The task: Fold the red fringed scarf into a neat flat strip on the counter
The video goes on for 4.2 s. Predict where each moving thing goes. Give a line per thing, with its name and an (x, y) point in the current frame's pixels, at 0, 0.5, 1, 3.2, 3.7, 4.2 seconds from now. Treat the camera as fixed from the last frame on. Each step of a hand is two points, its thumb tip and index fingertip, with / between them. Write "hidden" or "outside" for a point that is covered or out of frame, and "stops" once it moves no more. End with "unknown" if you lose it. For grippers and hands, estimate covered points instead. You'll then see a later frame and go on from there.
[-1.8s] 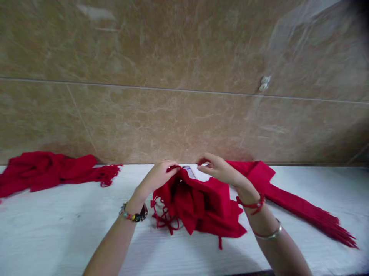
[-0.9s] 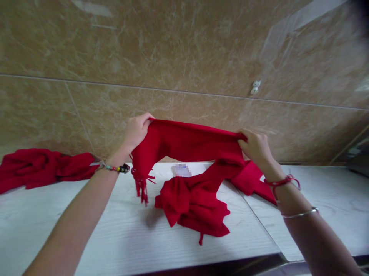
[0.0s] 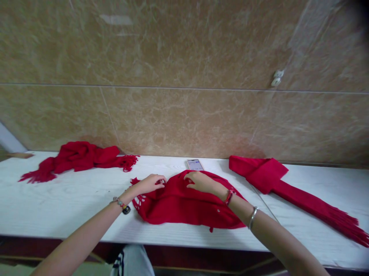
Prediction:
red fringed scarf: (187, 202) (190, 201) (197, 191) (208, 195) (201, 193) (180, 180)
left hand: (165, 186)/(166, 185) (174, 184)/(177, 174) (174, 155)/(174, 159) (151, 153)/(148, 157) (171, 137)/(169, 143) (122, 145)/(115, 150)
right hand: (187, 184)/(182, 182) (194, 173)/(191, 176) (202, 170)/(199, 166) unknown

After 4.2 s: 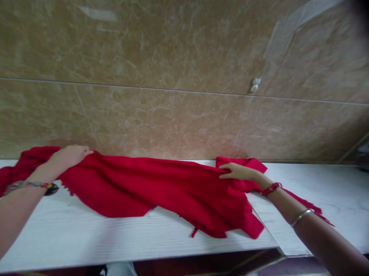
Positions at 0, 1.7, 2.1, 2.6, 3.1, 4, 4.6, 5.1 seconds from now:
red fringed scarf: (167, 186) (165, 189) (167, 175) (174, 169) (167, 194) (176, 188) (172, 195) (172, 188)
left hand: (101, 151)/(93, 156) (125, 142)/(122, 146) (120, 139)/(118, 142) (118, 129)/(117, 131) (139, 163)/(138, 162) (167, 164)/(160, 160) (151, 167)/(151, 168) (145, 160)/(142, 160)
right hand: (218, 178)/(218, 176) (188, 174)/(185, 175) (205, 142)/(206, 143) (250, 124)/(244, 123) (204, 173)/(207, 170) (223, 155)/(225, 154) (206, 175)/(204, 177) (213, 164)/(207, 157)

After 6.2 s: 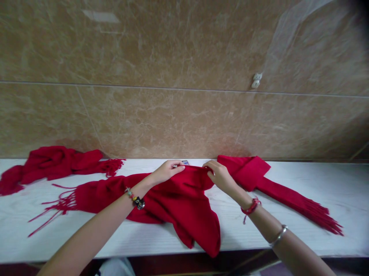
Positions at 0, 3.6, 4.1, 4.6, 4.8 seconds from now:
red fringed scarf: (170, 199) hidden (178, 212) stops

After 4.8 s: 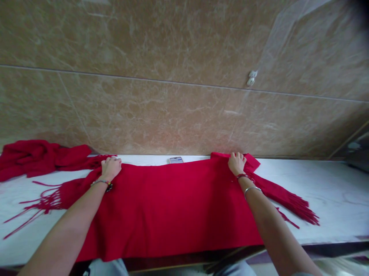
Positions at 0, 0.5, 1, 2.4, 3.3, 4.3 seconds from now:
left hand: (121, 163)/(121, 163) (148, 185)/(147, 176) (153, 186)/(154, 175) (160, 179)/(156, 170) (160, 179)/(156, 169) (154, 196)/(153, 182)
right hand: (232, 157)/(231, 154) (205, 202)/(201, 188) (198, 197)/(194, 183) (192, 172)/(191, 164) (203, 197)/(197, 184) (193, 200)/(192, 186)

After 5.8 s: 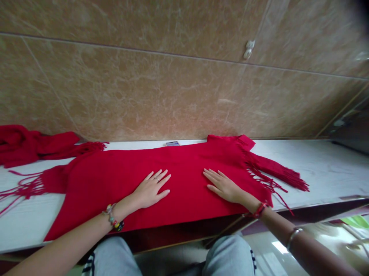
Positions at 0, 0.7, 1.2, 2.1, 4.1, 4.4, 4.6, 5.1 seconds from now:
red fringed scarf: (172, 188) (169, 187) (166, 189) (166, 191) (160, 181) (157, 172) (158, 170) (152, 168)
left hand: (169, 192)/(171, 177) (169, 173)/(167, 162) (164, 155)/(161, 149) (158, 155)/(154, 150) (143, 159)/(141, 159) (150, 159)/(152, 149) (161, 188)/(167, 174) (153, 181)/(164, 175)
right hand: (207, 187)/(201, 173) (185, 175)/(182, 164) (196, 157)/(194, 147) (216, 146)/(211, 144) (228, 155)/(227, 156) (210, 149)/(205, 144) (208, 168)/(203, 160) (215, 172)/(209, 164)

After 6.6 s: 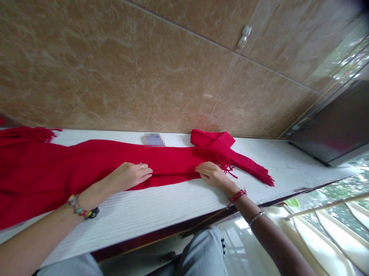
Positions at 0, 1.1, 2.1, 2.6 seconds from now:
red fringed scarf: (121, 165) (115, 171) (107, 171) (109, 175)
left hand: (149, 174)/(150, 175) (151, 190)/(157, 191) (116, 200)/(129, 200) (175, 171)/(180, 162)
right hand: (200, 173)/(194, 174) (220, 175)/(210, 173) (206, 187)/(196, 182) (200, 166)/(194, 164)

